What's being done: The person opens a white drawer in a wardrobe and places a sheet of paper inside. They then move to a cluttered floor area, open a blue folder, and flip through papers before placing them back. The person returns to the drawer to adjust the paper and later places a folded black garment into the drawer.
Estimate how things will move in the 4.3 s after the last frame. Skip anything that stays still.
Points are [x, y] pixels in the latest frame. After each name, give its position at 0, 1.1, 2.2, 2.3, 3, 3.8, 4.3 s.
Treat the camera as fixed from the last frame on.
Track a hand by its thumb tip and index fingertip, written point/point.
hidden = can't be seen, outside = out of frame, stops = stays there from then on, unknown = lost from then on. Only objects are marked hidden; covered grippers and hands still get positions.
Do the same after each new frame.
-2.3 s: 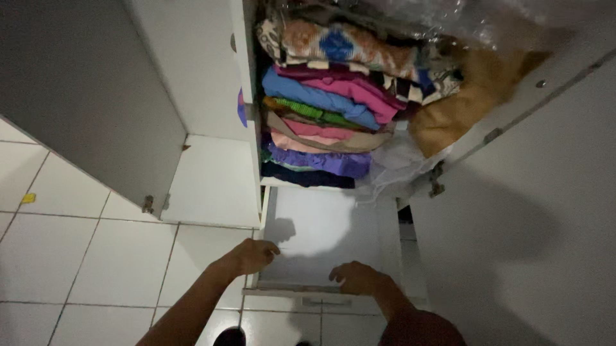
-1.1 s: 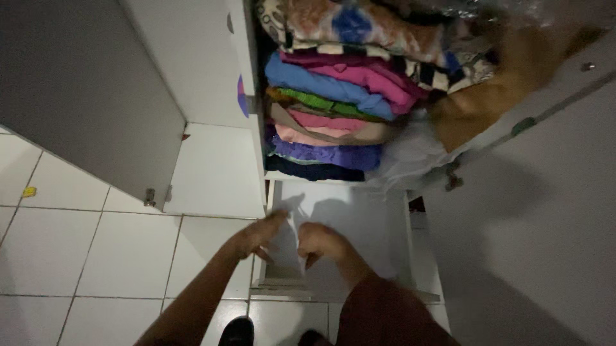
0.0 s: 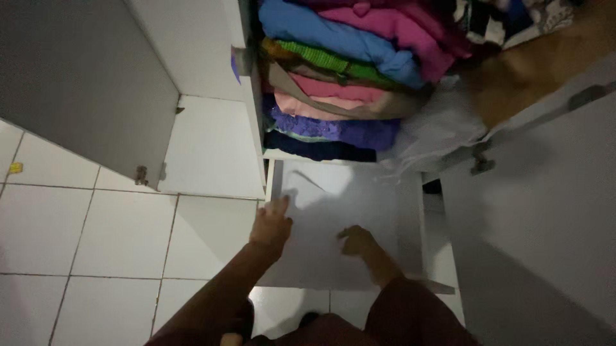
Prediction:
white paper sheet: [313, 245] [315, 230] [314, 232] [315, 230] [287, 253] hidden hidden
left hand: [273, 242]/[280, 226] [291, 261]/[296, 255] [292, 268]/[295, 265] [292, 263]/[295, 261] [211, 229]/[226, 220] unknown
right hand: [343, 254]/[339, 239] [319, 265]/[320, 264] [310, 261]/[316, 261] [309, 260]/[315, 259] [238, 227]/[244, 214] unknown

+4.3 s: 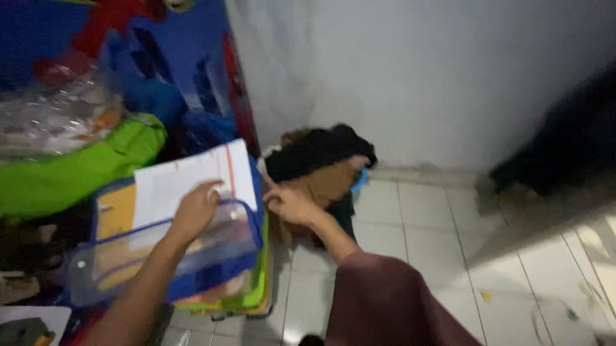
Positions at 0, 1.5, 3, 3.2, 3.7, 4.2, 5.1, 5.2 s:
white paper sheet with round stamps: hidden [225, 257] [218, 252] [216, 252] [212, 245] [218, 247] [199, 218] [215, 207]
blue plastic folder: [168, 240] [169, 276] [178, 285] [177, 288] [173, 277] [172, 278] [159, 264] [155, 260]
printed papers with yellow envelope: [183, 192] [169, 228] [164, 230] [165, 226] [165, 218] [163, 214] [134, 188] [132, 183]
left hand: [216, 191]/[222, 181] [214, 261]/[211, 230] [194, 253]/[193, 238] [194, 251]/[196, 230] [198, 253]/[203, 225] [209, 253]/[203, 223] [148, 211]/[146, 198] [154, 212]/[152, 198]
right hand: [272, 207]/[268, 200] [252, 252]/[248, 251] [237, 257]/[236, 255] [236, 262]/[234, 255] [223, 241]/[220, 239] [223, 242]/[218, 241] [241, 208]/[252, 203] [271, 202]/[271, 201]

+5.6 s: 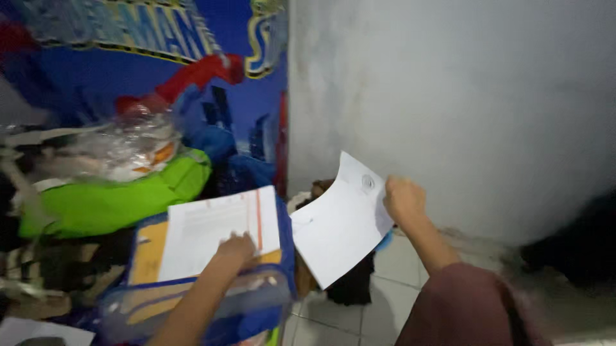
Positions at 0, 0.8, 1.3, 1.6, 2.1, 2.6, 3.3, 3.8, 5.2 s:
white paper sheet with round stamps: [342, 221] [501, 331] outside hidden hidden hidden outside outside outside
blue plastic folder: [197, 284] [301, 219] hidden hidden hidden hidden hidden hidden hidden
left hand: [258, 257]/[245, 238] [466, 323]/[483, 324] outside outside outside outside outside outside outside
right hand: [393, 193]/[393, 190] outside/[565, 344] outside unknown

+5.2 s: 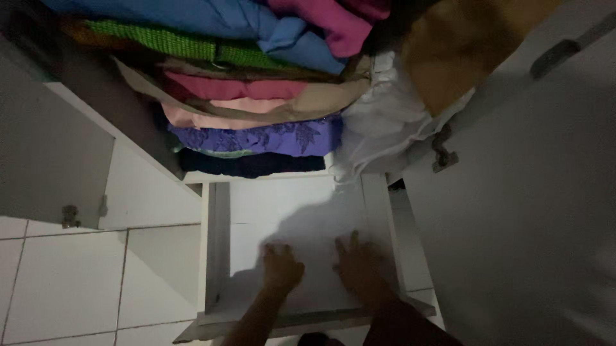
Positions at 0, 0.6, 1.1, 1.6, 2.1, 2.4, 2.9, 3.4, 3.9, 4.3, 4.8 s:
white paper sheet with round stamps: [320, 255] [315, 250] [316, 244] [322, 243] [322, 240] [320, 236] [333, 265] stops
left hand: [303, 267]/[286, 246] [292, 277]/[292, 262] [313, 280]/[316, 284] [314, 284]/[317, 287] [316, 286]/[319, 288] [316, 283]/[320, 285] [316, 282]/[320, 280] [286, 212]/[301, 206] unknown
right hand: [332, 266]/[339, 239] [346, 284]/[353, 269] [342, 281]/[352, 269] [339, 280]/[352, 271] [331, 280]/[347, 275] [333, 283]/[349, 278] [330, 281]/[350, 278] [338, 228]/[351, 229] unknown

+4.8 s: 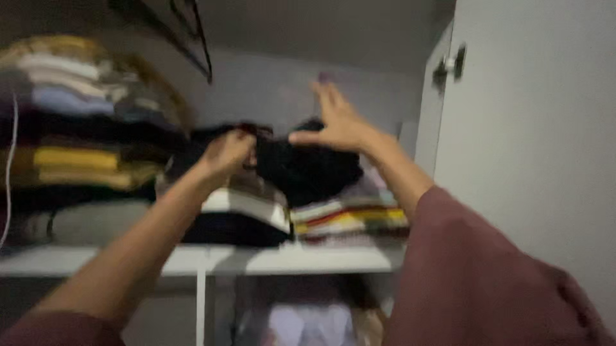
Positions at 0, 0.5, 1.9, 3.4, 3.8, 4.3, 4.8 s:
folded black garment: [310, 168] [315, 206] [317, 197] outside outside outside outside
left hand: [256, 138]/[260, 146] [276, 180]/[274, 183] [270, 192]/[280, 203] outside outside outside outside
right hand: [296, 143]/[318, 84] [296, 189]/[298, 153] [312, 198]/[305, 154] outside outside outside outside

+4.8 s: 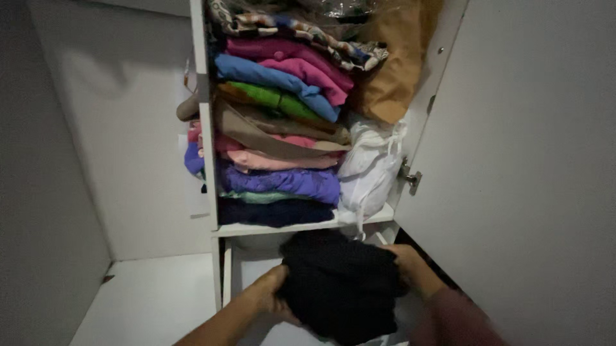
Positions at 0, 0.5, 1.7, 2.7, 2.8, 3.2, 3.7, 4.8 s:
folded black garment: [342, 286] [361, 273] [364, 276] [371, 275] [367, 273] [365, 269] [364, 263] [364, 263]
left hand: [293, 263]/[308, 282] [321, 231]/[342, 241] [341, 237]/[341, 242] [344, 235]/[326, 248] [344, 232]/[327, 244] [342, 243]/[333, 248] [315, 243]/[308, 246] [239, 151]/[244, 190]
right hand: [357, 252]/[350, 261] [364, 245]/[364, 256] [347, 250]/[351, 227] [360, 245]/[363, 231] [359, 258]/[363, 235] [358, 249]/[363, 228] [336, 247]/[337, 233] [251, 174]/[261, 182]

